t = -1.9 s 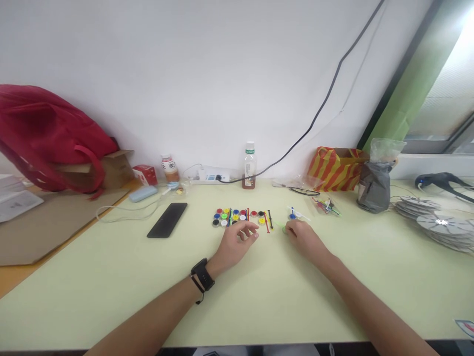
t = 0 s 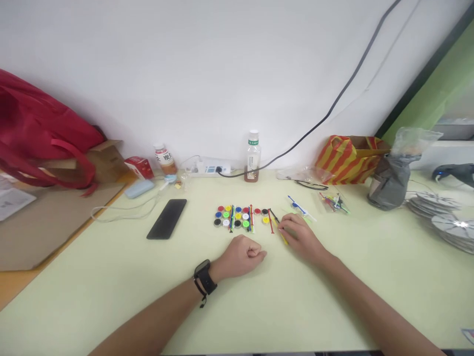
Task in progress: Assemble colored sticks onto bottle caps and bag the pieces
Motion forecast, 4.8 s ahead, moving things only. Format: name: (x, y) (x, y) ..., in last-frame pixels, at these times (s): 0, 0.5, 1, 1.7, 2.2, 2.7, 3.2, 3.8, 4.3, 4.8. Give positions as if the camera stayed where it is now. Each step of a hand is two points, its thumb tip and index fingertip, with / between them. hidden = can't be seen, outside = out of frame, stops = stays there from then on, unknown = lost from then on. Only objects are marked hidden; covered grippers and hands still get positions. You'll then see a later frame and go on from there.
yellow bottle cap: (265, 221) (265, 221) (262, 227) (256, 237) (259, 234) (258, 235) (261, 244) (262, 236) (261, 234) (264, 240)
yellow stick: (279, 230) (285, 229) (291, 219) (273, 242) (256, 246) (256, 246) (266, 248) stops
left hand: (263, 254)/(246, 252) (264, 238)/(271, 225) (264, 236)/(266, 237) (264, 246)/(261, 238) (265, 246)/(264, 234) (263, 245)/(264, 235) (267, 252)/(266, 248) (262, 241)/(261, 233) (262, 242)/(260, 233) (265, 248)/(262, 239)
right hand: (283, 230)/(280, 231) (284, 223)/(283, 219) (286, 223)/(286, 223) (286, 234)/(286, 232) (275, 241)/(271, 237) (276, 243)/(271, 241) (275, 241)/(272, 239) (275, 241)/(267, 227) (270, 242)/(274, 247) (267, 245)/(269, 246)

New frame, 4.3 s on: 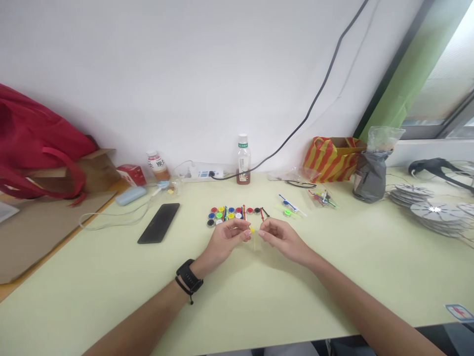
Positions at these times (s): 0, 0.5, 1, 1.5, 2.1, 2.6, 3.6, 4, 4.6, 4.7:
yellow bottle cap: (252, 229) (255, 234) (285, 202) hidden hidden (288, 214) stops
yellow stick: (255, 237) (257, 240) (285, 203) hidden hidden (289, 214) stops
red bottle cap: (250, 210) (250, 210) (250, 210) (250, 210) (250, 210) (250, 210) (250, 210) (250, 210) (258, 251) (257, 251)
red stick: (262, 216) (262, 216) (262, 216) (262, 216) (262, 216) (261, 223) (265, 214) (264, 214) (266, 246) (271, 240)
left hand: (252, 234)/(251, 227) (255, 240)/(253, 233) (257, 247)/(258, 241) (258, 251)/(258, 251) (258, 251)/(258, 252) (258, 250)/(258, 252) (257, 251)/(257, 252) (257, 251)/(258, 251) (260, 256)/(259, 242) (261, 258)/(261, 250)
right hand: (259, 232)/(264, 239) (257, 237)/(259, 239) (288, 208)/(285, 208) (288, 220)/(288, 226) (273, 223)/(263, 217) (269, 227)/(266, 230) (266, 227)/(255, 221) (264, 228)/(256, 224) (270, 243)/(277, 243) (267, 246)/(268, 248)

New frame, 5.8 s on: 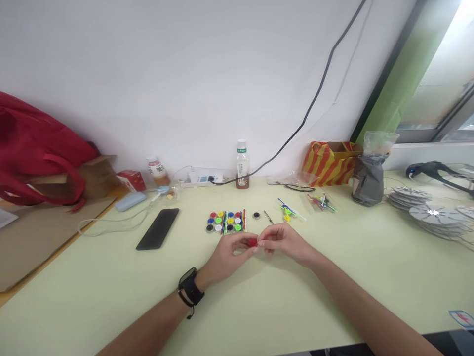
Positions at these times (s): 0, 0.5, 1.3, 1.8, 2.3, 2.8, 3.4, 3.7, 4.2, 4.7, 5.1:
red bottle cap: (252, 242) (251, 241) hidden hidden (257, 245) (254, 237) (255, 236) (267, 218) (280, 225) (282, 216) (282, 215)
red stick: (260, 242) (255, 241) (256, 242) (256, 243) (258, 249) (257, 239) (257, 238) (267, 216) (276, 221) (279, 213) (279, 213)
left hand: (259, 249)/(262, 241) (256, 246)/(258, 239) (254, 250)/(265, 250) (254, 245)/(261, 242) (257, 249)/(261, 243) (252, 239)/(253, 234) (254, 241)/(253, 236) (255, 244)/(256, 234) (257, 249)/(258, 248) (258, 251)/(259, 252) (258, 252)/(259, 253)
right hand: (260, 247)/(260, 246) (258, 242)/(258, 244) (260, 236)/(259, 235) (260, 233)/(259, 235) (263, 226)/(260, 230) (263, 235)/(258, 233) (256, 240)/(256, 241) (270, 222)/(268, 223) (286, 224)/(284, 230) (286, 215)/(285, 215) (277, 226)/(270, 220)

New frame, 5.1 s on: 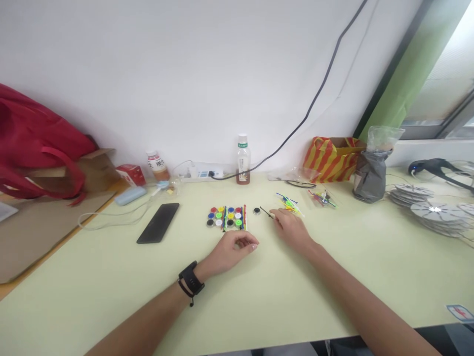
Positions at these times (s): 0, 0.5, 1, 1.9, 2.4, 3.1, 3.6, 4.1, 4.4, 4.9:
black bottle cap: (256, 210) (256, 210) (256, 226) (249, 235) (255, 236) (254, 237) (255, 242) (252, 237) (272, 210) (271, 219)
black stick: (267, 213) (265, 213) (271, 221) (265, 232) (257, 237) (259, 235) (262, 237) (250, 235) (272, 207) (267, 216)
left hand: (258, 246)/(259, 247) (258, 247)/(259, 248) (254, 243)/(254, 233) (255, 243)/(256, 236) (246, 262)/(262, 234) (257, 244)/(260, 234) (260, 248)/(262, 241) (256, 238)/(254, 229) (256, 235)/(257, 234) (262, 252)/(260, 258)
right hand: (277, 221)/(270, 215) (275, 220)/(267, 220) (278, 226)/(274, 228) (262, 238)/(264, 245) (261, 237)/(264, 236) (260, 235)/(262, 236) (261, 235)/(261, 235) (256, 243)/(253, 244) (274, 217)/(271, 218) (275, 218)/(271, 221)

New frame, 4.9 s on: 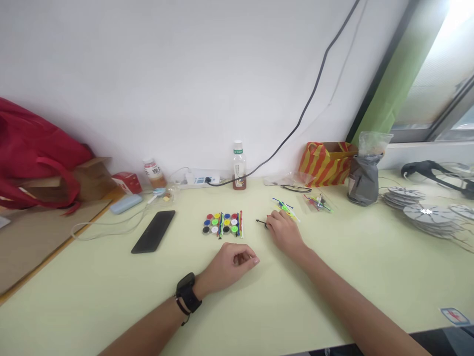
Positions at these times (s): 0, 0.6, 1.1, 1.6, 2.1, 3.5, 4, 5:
clear plastic bag: (279, 181) (279, 181) (279, 181) (288, 178) (246, 171) (235, 189) (237, 182) (240, 173)
left hand: (258, 260)/(256, 265) (257, 262)/(254, 269) (253, 226)/(253, 231) (228, 209)/(230, 201) (246, 192)/(246, 180) (227, 178)/(225, 183) (228, 176)/(225, 179) (226, 173)/(231, 173)
right hand: (271, 224)/(268, 227) (271, 225)/(269, 220) (288, 200)/(289, 195) (298, 182)/(296, 177) (263, 180)/(259, 173) (258, 202)/(251, 188) (260, 189)/(259, 183) (256, 178)/(260, 182)

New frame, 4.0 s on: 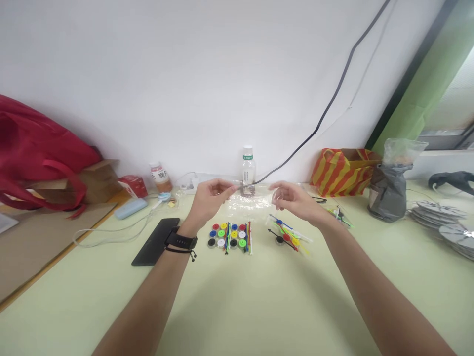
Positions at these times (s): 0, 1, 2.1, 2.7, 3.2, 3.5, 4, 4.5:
clear plastic bag: (252, 200) (256, 190) (258, 194) (259, 197) (259, 198) (264, 197) (266, 207) (259, 207)
left hand: (238, 187)/(234, 189) (237, 184)/(242, 183) (242, 195)/(242, 199) (245, 201)/(245, 196) (244, 203)/(244, 198) (249, 206)/(252, 198) (254, 197)/(266, 194) (241, 185)/(262, 188)
right hand: (274, 202)/(272, 195) (269, 190)/(273, 194) (284, 188)/(278, 183) (287, 193)/(274, 197) (290, 198)/(274, 192) (294, 184)/(272, 196) (294, 204)/(259, 205) (292, 179)/(253, 193)

